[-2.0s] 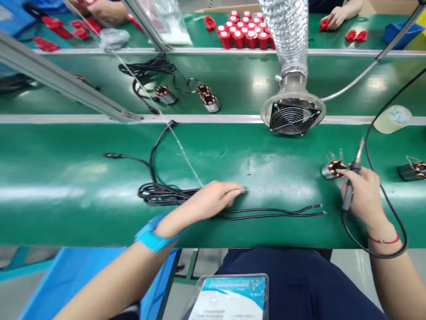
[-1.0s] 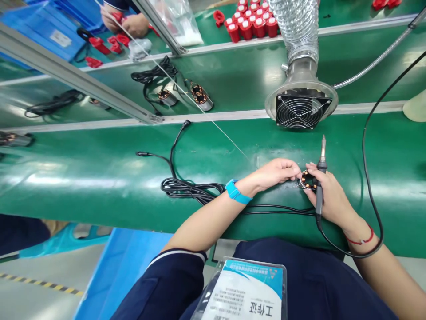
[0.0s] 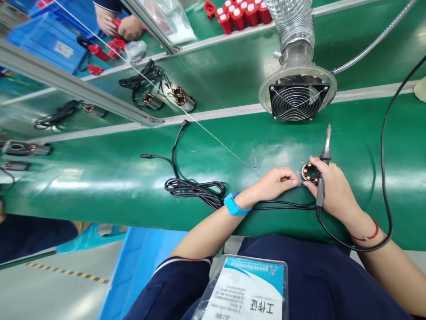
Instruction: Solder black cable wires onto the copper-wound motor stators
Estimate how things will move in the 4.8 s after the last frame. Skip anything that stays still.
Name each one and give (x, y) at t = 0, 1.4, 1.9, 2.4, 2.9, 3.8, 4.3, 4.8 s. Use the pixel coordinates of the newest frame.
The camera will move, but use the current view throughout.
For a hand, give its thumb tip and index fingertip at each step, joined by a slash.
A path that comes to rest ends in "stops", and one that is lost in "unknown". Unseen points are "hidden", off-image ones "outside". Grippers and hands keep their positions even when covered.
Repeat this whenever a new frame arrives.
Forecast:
soldering iron: (323, 167) (373, 190) (360, 191) (352, 186) (357, 178) (356, 199) (357, 197) (358, 193)
copper-wound motor stator: (310, 172) (322, 170) stops
thin silver solder wire: (176, 105) (177, 105) (197, 103) (198, 103) (193, 104) (209, 127) stops
left hand: (301, 184)/(299, 189) (301, 194)/(299, 197) (318, 186)/(313, 200) (319, 188)/(313, 199) (306, 171)/(304, 174) (301, 170)/(301, 172) stops
right hand: (306, 181)/(307, 161) (339, 191)/(353, 168) (326, 194)/(343, 168) (322, 190)/(335, 166) (335, 174)/(343, 151) (342, 195)/(341, 188) (343, 195)/(344, 187) (337, 190)/(345, 177)

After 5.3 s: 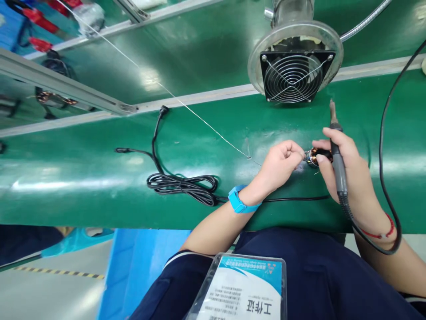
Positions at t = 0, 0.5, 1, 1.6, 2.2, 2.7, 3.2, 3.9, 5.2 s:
soldering iron: (337, 158) (332, 161) (344, 162) (331, 157) (357, 203) (355, 204) (347, 191) (331, 172) (335, 161)
thin silver solder wire: (176, 99) (173, 94) (198, 80) (187, 94) (201, 104) (200, 107) (198, 105) (190, 99) (184, 93)
left hand: (301, 157)/(302, 159) (300, 152)/(297, 154) (308, 161)/(308, 166) (296, 160)/(298, 164) stops
right hand: (320, 158)/(322, 131) (310, 166)/(319, 142) (314, 165)/(332, 135) (311, 158)/(314, 133) (336, 197)/(340, 189) (332, 197)/(337, 192) (325, 185)/(337, 166) (314, 167)/(318, 146) (316, 162)/(318, 139)

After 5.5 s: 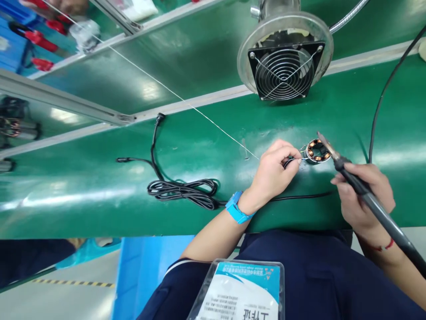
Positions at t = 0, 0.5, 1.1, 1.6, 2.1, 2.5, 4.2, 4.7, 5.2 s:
soldering iron: (361, 188) (354, 205) (350, 186) (341, 168) (327, 160) (328, 159) outside (297, 155) (302, 160)
copper-wound motor stator: (317, 151) (317, 151) (317, 151) (317, 150) (312, 159) (313, 159) (239, 107) stops
copper-wound motor stator: hidden hidden hidden hidden hidden hidden outside (291, 164) (295, 168)
thin silver solder wire: (183, 100) (196, 105) (196, 106) (185, 101) (157, 97) (162, 94) hidden hidden hidden
left hand: (296, 160)/(300, 163) (296, 159)/(301, 163) (295, 159)/(301, 162) (296, 159)/(301, 155) (304, 157)/(299, 157) (302, 156)/(293, 160) unknown
right hand: (337, 184)/(344, 167) (328, 198)/(333, 192) (328, 183)/(341, 161) (320, 164)/(319, 140) (313, 164)/(309, 142) (311, 165)/(310, 141) outside (289, 175)/(287, 159) (287, 178)/(291, 153)

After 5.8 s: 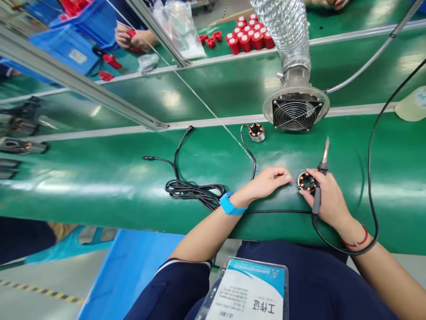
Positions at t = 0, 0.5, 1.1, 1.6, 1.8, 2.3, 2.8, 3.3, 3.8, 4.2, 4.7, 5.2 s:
soldering iron: (320, 180) (325, 178) (325, 180) (369, 187) (366, 194) (358, 196) (356, 196) (358, 189) (355, 204) (351, 200) (352, 201) (348, 197)
copper-wound motor stator: (306, 183) (311, 182) (313, 180) (320, 176) stops
thin silver solder wire: (200, 100) (205, 108) (202, 111) (208, 110) (205, 114) (206, 113) (217, 107) (218, 112) (222, 120) (225, 125) stops
left hand: (295, 179)/(292, 185) (295, 184)/(295, 189) (306, 186)/(307, 193) (310, 209)/(305, 210) (307, 203)/(299, 203) (312, 188)/(310, 198) (327, 196)/(318, 210) (304, 173)/(302, 177) stops
right hand: (301, 191)/(305, 172) (305, 189)/(310, 169) (310, 188)/(310, 168) (342, 183)/(353, 165) (338, 193)/(350, 173) (330, 193)/(340, 172) (326, 201)/(341, 178) (338, 183)/(343, 166) (339, 198)/(340, 193) (339, 197)/(338, 190) (338, 198)/(338, 191) (329, 192)/(337, 178)

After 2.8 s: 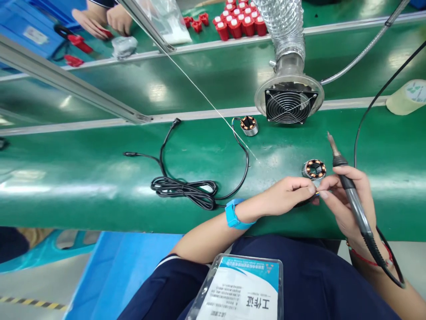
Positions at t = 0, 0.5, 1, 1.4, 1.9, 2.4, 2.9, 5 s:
thin silver solder wire: (203, 95) (205, 101) (210, 111) (214, 117) stops
left hand: (321, 189)/(313, 204) (298, 167)/(296, 171) stops
right hand: (320, 195)/(336, 171) (331, 177)/(337, 159) (333, 192)/(334, 186) (333, 190)/(332, 184) (332, 191)/(332, 184) (323, 186)/(331, 172) (332, 193)/(331, 183) unknown

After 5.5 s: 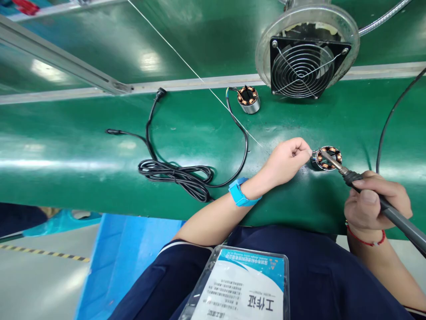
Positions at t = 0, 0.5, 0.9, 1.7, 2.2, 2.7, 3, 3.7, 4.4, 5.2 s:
soldering iron: hidden hidden (364, 183) (354, 162) (334, 160) (331, 161) (337, 159) (370, 209) (362, 212) (359, 204)
coiled black cable: (177, 175) (177, 175) (177, 175) (175, 175) (208, 166) (256, 141) (181, 170) (176, 176) (185, 176) (187, 177)
thin silver solder wire: (201, 80) (200, 79) (199, 77) (198, 77) (230, 71) (248, 86) (209, 47) (202, 63) (213, 74) (214, 76)

